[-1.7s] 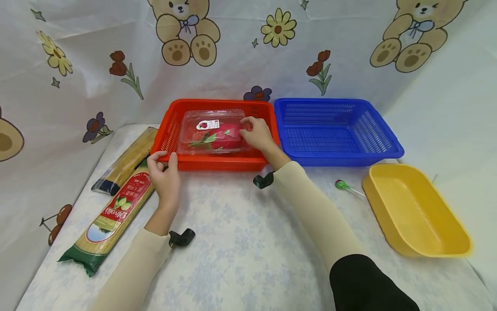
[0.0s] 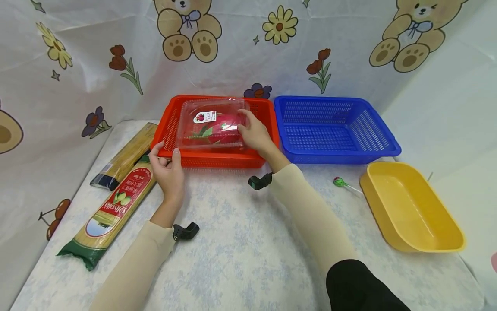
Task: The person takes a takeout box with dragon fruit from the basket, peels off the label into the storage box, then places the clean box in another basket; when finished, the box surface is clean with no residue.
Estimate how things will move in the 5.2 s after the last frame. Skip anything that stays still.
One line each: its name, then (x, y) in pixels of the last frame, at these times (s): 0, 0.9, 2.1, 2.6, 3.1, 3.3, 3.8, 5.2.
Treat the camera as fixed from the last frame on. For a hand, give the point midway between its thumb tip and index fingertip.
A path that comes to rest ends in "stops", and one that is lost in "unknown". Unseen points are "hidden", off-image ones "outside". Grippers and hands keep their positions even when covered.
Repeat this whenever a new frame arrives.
clear plastic box with dragon fruit: (213, 124) (240, 117) (262, 180) (266, 202) stops
white dragon fruit label: (205, 117) (234, 107) (256, 172) (259, 194) stops
left hand: (171, 144) (171, 144) (171, 144) (171, 144) (171, 144) (172, 144) (209, 176) (230, 201)
right hand: (240, 117) (278, 113) (309, 183) (309, 204) (307, 200) (307, 200) (307, 200) (275, 186)

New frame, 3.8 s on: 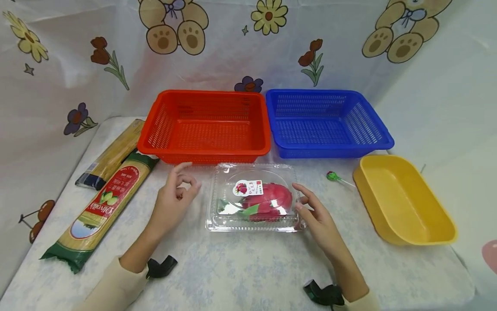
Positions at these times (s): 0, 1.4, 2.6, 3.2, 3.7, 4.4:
left hand: (197, 174) (220, 198) stops
right hand: (299, 196) (265, 183) (258, 193) (257, 191) (258, 188) (270, 193)

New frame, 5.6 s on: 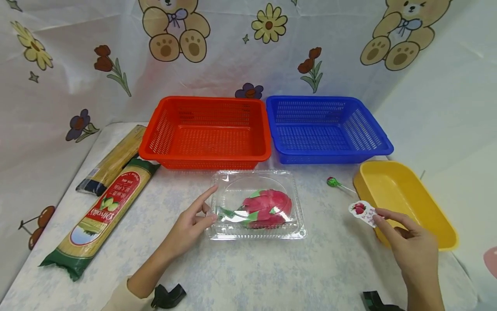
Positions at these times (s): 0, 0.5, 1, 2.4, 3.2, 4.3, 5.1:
clear plastic box with dragon fruit: (257, 206) (257, 205) (257, 205) (257, 205) (258, 205) (261, 207) (270, 168)
white dragon fruit label: (363, 213) (397, 204) (393, 203) stops
left hand: (219, 203) (220, 203) (219, 203) (219, 203) (220, 203) (227, 192) (226, 151)
right hand: (382, 212) (416, 203) (406, 210) (403, 179) (390, 148) stops

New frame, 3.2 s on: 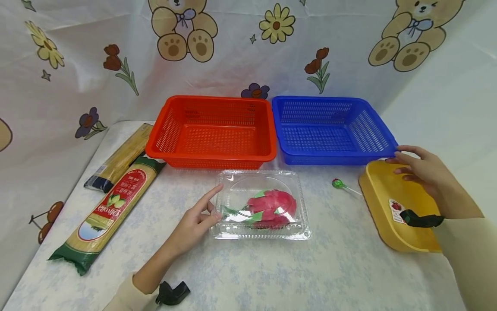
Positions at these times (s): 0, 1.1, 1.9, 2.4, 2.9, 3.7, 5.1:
clear plastic box with dragon fruit: (262, 206) (265, 207) (275, 168) (288, 133) (314, 120) (330, 121) (337, 128)
left hand: (225, 202) (232, 191) (232, 150) (245, 117) (276, 100) (309, 100) (314, 123)

